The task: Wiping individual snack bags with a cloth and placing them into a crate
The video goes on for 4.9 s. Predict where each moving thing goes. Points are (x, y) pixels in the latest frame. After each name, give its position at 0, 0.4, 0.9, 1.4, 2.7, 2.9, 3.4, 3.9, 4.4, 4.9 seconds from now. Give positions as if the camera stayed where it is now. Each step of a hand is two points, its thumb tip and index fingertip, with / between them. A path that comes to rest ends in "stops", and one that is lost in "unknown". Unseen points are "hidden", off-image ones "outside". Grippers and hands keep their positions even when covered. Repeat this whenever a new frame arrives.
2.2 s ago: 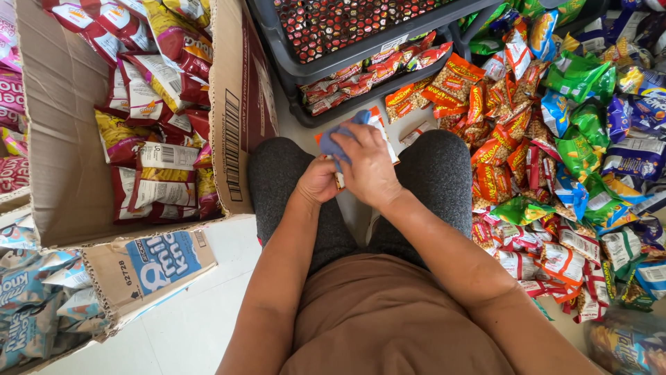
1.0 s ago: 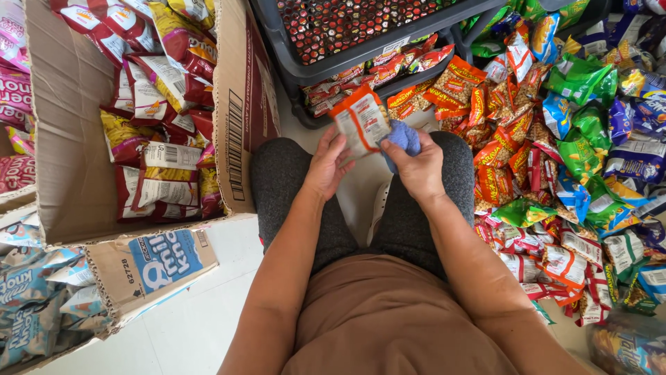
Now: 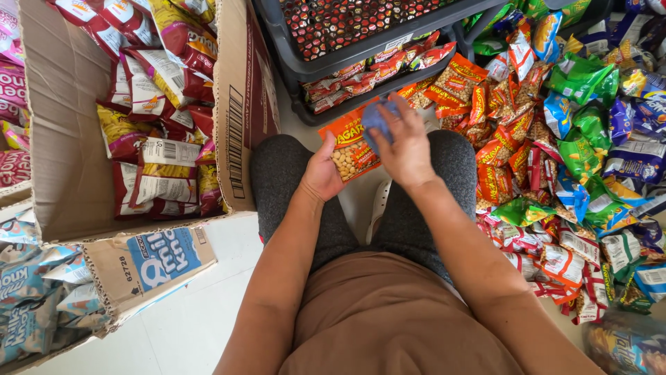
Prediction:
orange Nagaraya snack bag: (356, 143) (360, 137) (349, 138) (367, 104) (370, 66) (360, 69) (367, 72) (346, 51) stops
blue cloth: (379, 119) (337, 159) (369, 138) (396, 89) (450, 31) (384, 57) (434, 31) (354, 83) (396, 60) (362, 99)
left hand: (330, 129)/(363, 132) (303, 133)/(353, 135) (316, 123)/(357, 127) (349, 90)/(379, 93) (333, 53)/(371, 52) (378, 100)/(381, 67) (370, 104)/(365, 72) (325, 57)/(354, 62) (328, 53)/(354, 49) (301, 44)/(348, 38)
right hand: (372, 129)/(378, 107) (329, 181)/(325, 161) (361, 159)/(360, 139) (387, 100)/(393, 78) (444, 34)/(459, 15) (374, 83)/(389, 68) (431, 38)/(435, 21) (363, 103)/(349, 92) (398, 73)/(395, 60) (359, 117)/(349, 106)

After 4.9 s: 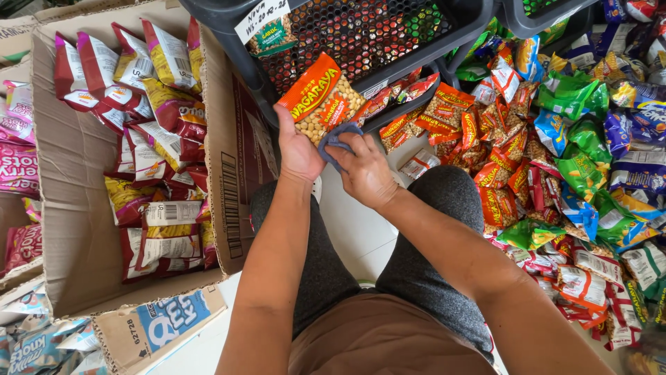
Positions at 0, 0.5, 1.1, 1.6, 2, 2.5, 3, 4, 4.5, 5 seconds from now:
orange Nagaraya snack bag: (322, 102) (355, 124) (348, 119) (352, 125) (343, 133) (326, 108) (321, 107) (335, 123) (334, 123) (314, 106)
blue cloth: (339, 142) (345, 120) (337, 139) (338, 121) (356, 100) (378, 99) (378, 102) (385, 99) (357, 104) (347, 115)
left hand: (275, 100)/(319, 88) (293, 111)/(364, 114) (277, 114)/(345, 110) (284, 112)/(355, 111) (323, 113)/(352, 111) (280, 100)/(321, 88) (272, 100)/(314, 82) (313, 110)/(329, 94) (322, 119)/(343, 115) (286, 105)/(323, 98)
right hand: (339, 158)/(328, 149) (343, 135)/(332, 126) (337, 154)/(325, 145) (341, 137)/(325, 129) (358, 110)/(348, 101) (379, 108)/(374, 95) (377, 110)/(377, 95) (383, 102)/(385, 88) (353, 121)/(350, 103) (351, 135)/(342, 121)

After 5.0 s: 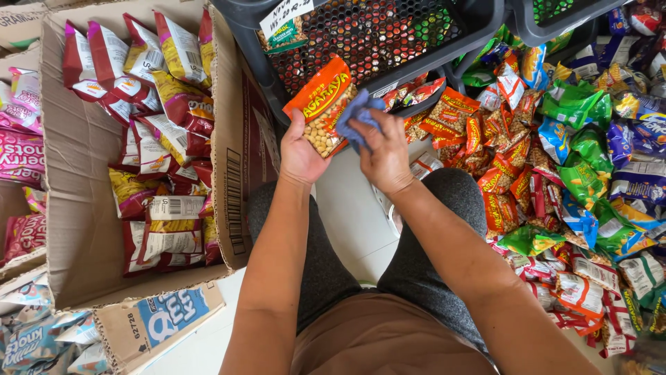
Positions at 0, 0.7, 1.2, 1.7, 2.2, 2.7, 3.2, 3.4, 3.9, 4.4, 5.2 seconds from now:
orange Nagaraya snack bag: (325, 106) (330, 109) (340, 115) (326, 107) (331, 112) (359, 126) (369, 162) (368, 175) (371, 161) (353, 127) (338, 144)
blue cloth: (357, 117) (367, 126) (379, 127) (355, 136) (395, 111) (396, 102) (386, 93) (364, 143) (392, 97) (393, 110) (357, 116)
left hand: (297, 104)/(334, 98) (303, 115)/(334, 101) (311, 118)/(343, 108) (301, 123)/(319, 107) (299, 112)/(328, 105) (348, 133)/(347, 120) (359, 165)/(359, 156) (364, 173)/(363, 165) (366, 164)/(364, 156) (350, 144)/(341, 126) (319, 117)/(355, 115)
right hand: (360, 136)/(352, 122) (365, 116)/(364, 116) (390, 98)/(369, 115) (344, 118)/(343, 133) (391, 103)/(385, 108) (377, 95)/(384, 109) (389, 94)/(388, 111) (359, 150)/(362, 142) (392, 88)/(387, 108) (387, 117)/(387, 97) (351, 124)/(363, 91)

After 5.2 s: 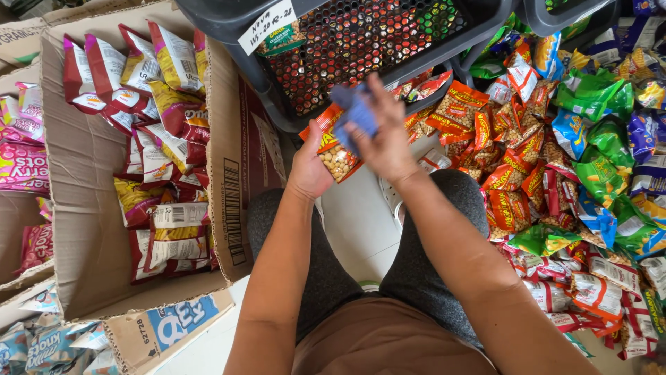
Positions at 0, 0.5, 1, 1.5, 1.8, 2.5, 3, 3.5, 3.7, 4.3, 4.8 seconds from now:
orange Nagaraya snack bag: (335, 144) (333, 119) (329, 110) (314, 115) (325, 118) (345, 110) (321, 128) (331, 141) (335, 117) (323, 126) (337, 119)
blue cloth: (354, 115) (325, 125) (323, 133) (346, 127) (374, 108) (382, 103) (363, 115) (349, 107) (307, 135) (337, 114) (355, 127)
left hand: (314, 117)/(352, 113) (295, 111)/(336, 107) (284, 112)/(330, 106) (271, 114)/(318, 101) (280, 115)/(325, 102) (294, 112)/(306, 107) (268, 108)/(333, 97) (287, 114)/(346, 107) (285, 114)/(337, 106) (295, 108)/(342, 105) (287, 116)/(314, 96)
right hand: (347, 123)/(359, 88) (323, 144)/(324, 106) (315, 157)/(323, 118) (334, 133)/(355, 107) (373, 92)/(361, 103) (365, 103)/(374, 110) (358, 122)/(360, 111) (353, 109)/(353, 103) (310, 168)/(304, 139) (333, 145)/(339, 112) (338, 130)/(347, 128)

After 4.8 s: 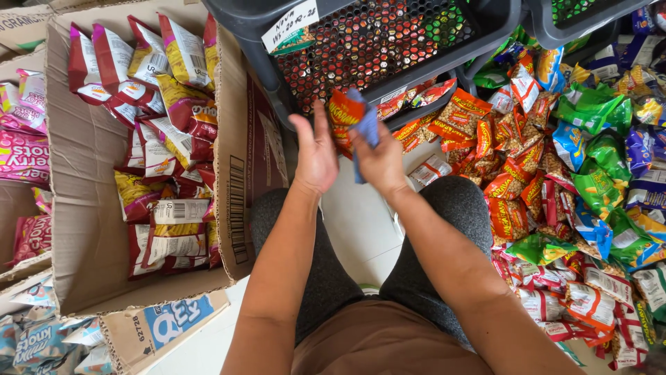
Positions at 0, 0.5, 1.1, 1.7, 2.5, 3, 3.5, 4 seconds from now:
orange Nagaraya snack bag: (346, 121) (347, 122) (334, 112) (335, 114) (350, 111) (355, 129) (360, 138) (362, 177)
blue cloth: (363, 130) (407, 110) (372, 135) (382, 115) (353, 121) (402, 98) (405, 109) (345, 144)
left hand: (297, 116)/(323, 97) (337, 119)/(341, 111) (326, 121)/(333, 110) (330, 122)/(332, 109) (330, 113)/(354, 125) (321, 123)/(354, 120) (367, 146)/(365, 130) (364, 164)/(365, 156)
right hand: (346, 132)/(355, 131) (392, 101)/(395, 110) (324, 118)/(326, 127) (362, 97)/(362, 108) (334, 155)/(348, 115) (419, 79)/(401, 101) (389, 96)/(391, 110) (346, 147)/(342, 125)

